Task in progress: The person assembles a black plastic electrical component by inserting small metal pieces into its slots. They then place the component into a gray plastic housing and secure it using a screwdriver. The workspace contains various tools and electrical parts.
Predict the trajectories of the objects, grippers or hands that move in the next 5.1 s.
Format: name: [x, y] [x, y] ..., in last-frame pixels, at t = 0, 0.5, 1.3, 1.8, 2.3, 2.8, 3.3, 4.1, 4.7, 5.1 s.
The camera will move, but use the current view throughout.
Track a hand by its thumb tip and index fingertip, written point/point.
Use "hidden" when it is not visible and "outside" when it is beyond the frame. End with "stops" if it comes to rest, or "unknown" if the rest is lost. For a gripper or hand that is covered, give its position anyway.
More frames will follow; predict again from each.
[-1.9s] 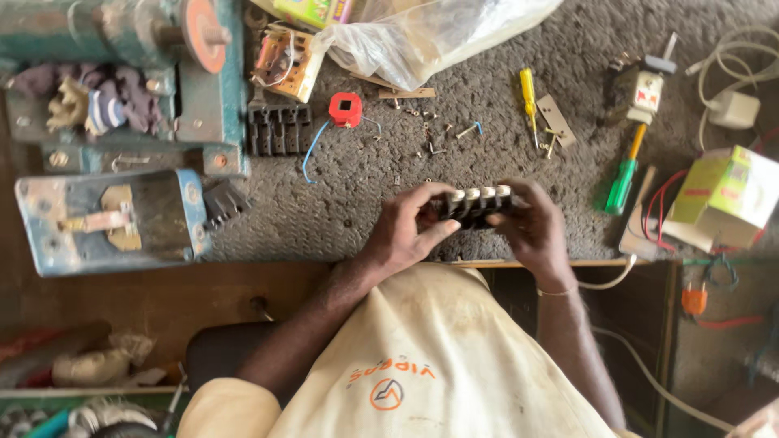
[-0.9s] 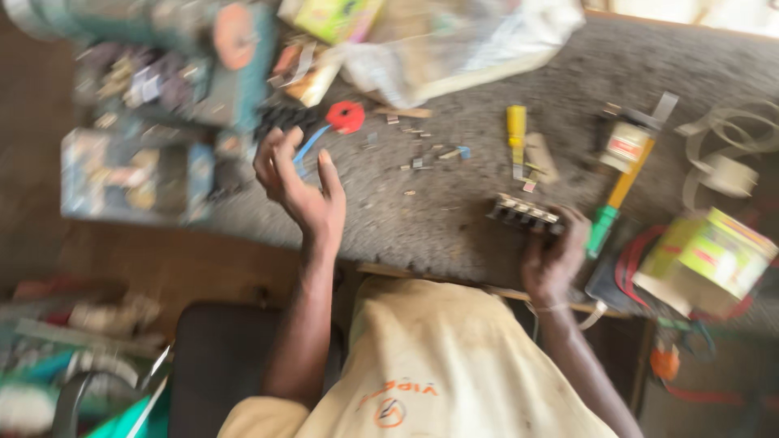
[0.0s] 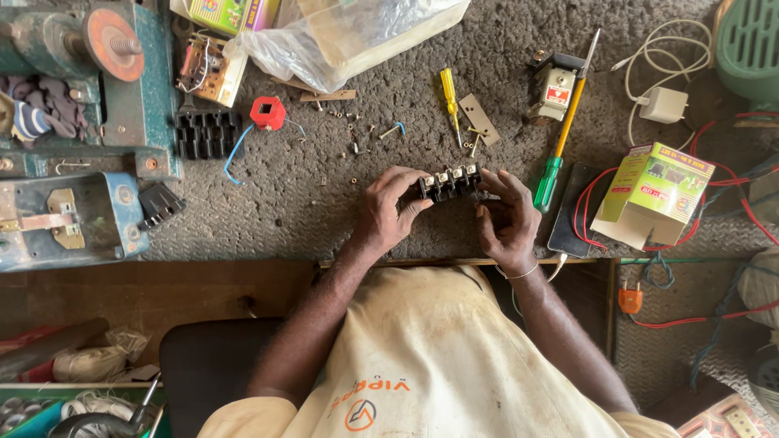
black terminal block with metal contacts: [449, 184] [451, 188] [450, 190] [446, 189] [446, 188] [448, 186] [449, 186] [448, 185] [437, 180] [424, 165]
left hand: [432, 202]/[424, 176] [426, 211]/[425, 184] [403, 210]/[413, 184] [410, 210]/[420, 179] [413, 209]/[420, 179] [414, 209]/[419, 173] [418, 208]/[419, 170] [424, 210]/[423, 175] [420, 196]/[408, 180] [408, 187]/[387, 151]
right hand: [485, 204]/[503, 169] [468, 204]/[484, 166] [457, 201]/[475, 167] [459, 203]/[476, 167] [468, 204]/[477, 162] [467, 203]/[474, 163] [470, 205]/[475, 160] [469, 206]/[475, 157] [495, 146]/[500, 121] [494, 142]/[507, 113]

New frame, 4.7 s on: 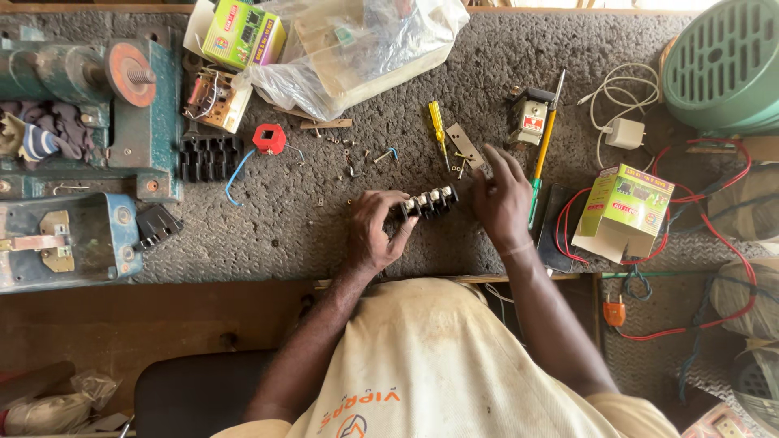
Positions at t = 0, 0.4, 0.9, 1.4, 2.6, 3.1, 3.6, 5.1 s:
black terminal block with metal contacts: [428, 203] [418, 188] [415, 187] [419, 183] [406, 181] stops
white insulating strip with holes: [465, 146] [469, 148] [446, 213] [431, 208] [408, 212] [236, 215] [242, 218] [242, 218]
white insulating strip with holes: [326, 123] [326, 123] [326, 123] [326, 123] [326, 123] [301, 131] [326, 149] [434, 198]
left hand: [414, 215]/[403, 201] [404, 207]/[385, 174] [400, 198]/[390, 170] [404, 200]/[394, 169] [391, 216]/[389, 202] [222, 228]/[211, 220] [278, 231]/[260, 213] [425, 189]/[428, 196]
right hand: [481, 172]/[484, 150] [480, 169]/[490, 143] [463, 212]/[464, 206] [446, 217]/[453, 203] [420, 224]/[427, 199] [322, 143]/[312, 124] [342, 163]/[345, 156] [452, 225]/[456, 219]

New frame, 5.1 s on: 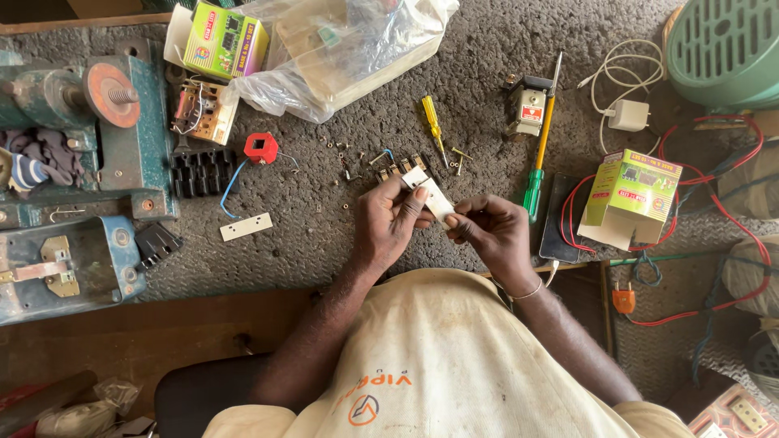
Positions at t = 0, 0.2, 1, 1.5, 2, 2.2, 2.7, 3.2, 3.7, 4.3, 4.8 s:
white insulating strip with holes: [430, 196] [433, 199] [441, 201] [438, 202] [421, 233] [415, 235] [415, 221] [425, 221] [428, 221] [427, 222] [426, 235]
left hand: [420, 188]/[425, 193] [417, 186]/[431, 199] [439, 203]/[441, 207] [435, 203]/[440, 203] [409, 234]/[411, 229] [406, 236]/[403, 229] [401, 228]/[402, 223] [410, 232]/[414, 208] [415, 233]/[414, 209] [416, 234]/[415, 208] [415, 245]/[419, 223]
right hand: [451, 221]/[454, 214] [450, 218]/[459, 211] [457, 218]/[460, 215] [455, 218]/[459, 215] [442, 241]/[446, 235] [443, 233]/[448, 228] [450, 213]/[451, 203] [450, 217]/[446, 209] [453, 219]/[450, 209] [453, 220]/[449, 212] [443, 240]/[437, 227]

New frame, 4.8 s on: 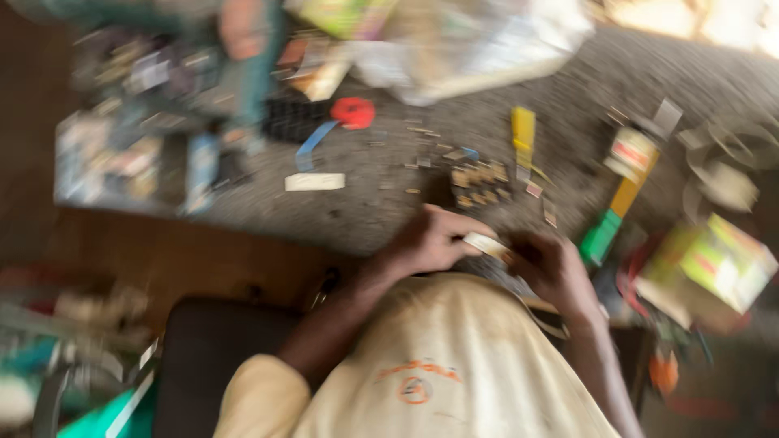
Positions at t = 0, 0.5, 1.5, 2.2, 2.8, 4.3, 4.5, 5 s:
black terminal block with metal contacts: [480, 185] [480, 185] [480, 185] [480, 185] [480, 185] [578, 202] [524, 191] [485, 145]
white insulating strip with holes: [488, 246] [485, 216] [462, 203] [544, 214] [490, 236] [541, 242] [493, 234] [539, 232]
blue-gray housing with metal bracket: [136, 164] [136, 164] [147, 221] [425, 235] [316, 237] [496, 181] stops
left hand: [479, 252]/[491, 232] [220, 183]/[211, 186] [143, 248]/[131, 245] [341, 322]/[362, 254] [277, 289]/[283, 256] [482, 282]/[470, 286] [449, 228]/[455, 227] [469, 160]/[471, 129]
right hand: [504, 256]/[501, 241] [495, 228]/[494, 217] [464, 211]/[463, 204] [543, 228]/[535, 214] [505, 226]/[500, 221] [573, 245]/[569, 243] [520, 231]/[518, 229] [555, 224]/[557, 220]

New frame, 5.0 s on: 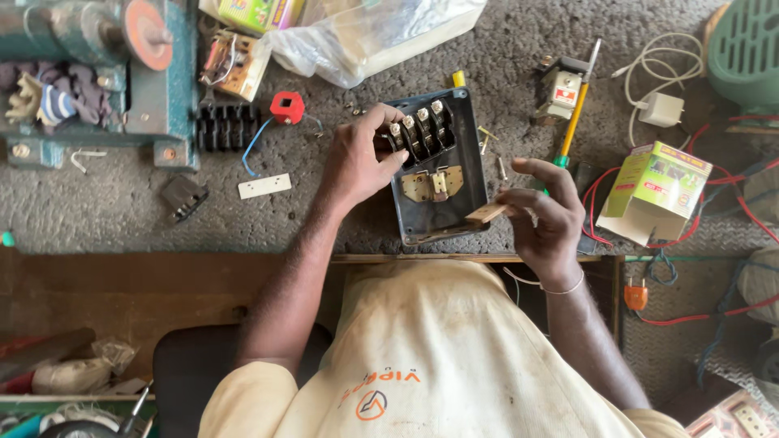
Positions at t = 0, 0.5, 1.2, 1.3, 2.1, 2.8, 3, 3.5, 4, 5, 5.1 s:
black terminal block with metal contacts: [420, 133] [431, 146] [421, 124] [427, 134] [433, 139] [437, 138] [437, 137] [433, 136] [440, 146] [429, 141] [427, 135]
white insulating strip with holes: [487, 213] [494, 217] [475, 161] [459, 167] [450, 175] [448, 180] [448, 179] [447, 174] [449, 183] [440, 174] [443, 171]
left hand: [406, 153]/[400, 121] [406, 156]/[418, 129] [402, 120]/[407, 105] [405, 125]/[410, 118] [436, 172]/[433, 120] [443, 165]/[439, 120] [443, 170]/[440, 118] [431, 193]/[432, 114] [437, 211]/[441, 120] [434, 183]/[431, 118] [431, 181]/[428, 116]
right hand: [500, 201]/[501, 198] [507, 208]/[509, 204] [494, 167]/[493, 158] [483, 171]/[479, 160] [468, 175]/[465, 160] [470, 177]/[468, 165] [467, 174]/[466, 161] [465, 187]/[463, 158] [473, 191]/[464, 163] [459, 183]/[450, 156] [454, 185]/[460, 144]

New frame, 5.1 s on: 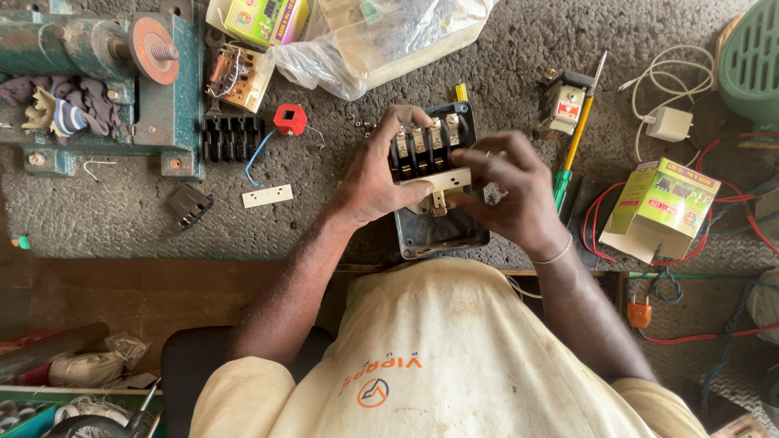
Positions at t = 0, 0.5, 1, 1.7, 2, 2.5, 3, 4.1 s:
black terminal block with metal contacts: [427, 145] [430, 156] [443, 151] [437, 153] stops
long metal screw: hidden hidden hidden hidden [519, 172] [497, 181] [474, 189] hidden
left hand: [428, 190]/[425, 128] [427, 190]/[431, 118] [427, 163]/[439, 127] [412, 159]/[430, 134] [429, 164]/[432, 140] [434, 167]/[432, 140] [416, 169]/[431, 139] [417, 174]/[426, 139]
right hand: [450, 195]/[455, 155] [456, 191]/[458, 152] [454, 173]/[458, 134] [493, 154]/[492, 121] [551, 142]/[548, 130] [487, 135]/[485, 125] [485, 195]/[486, 190] [450, 203]/[451, 198]

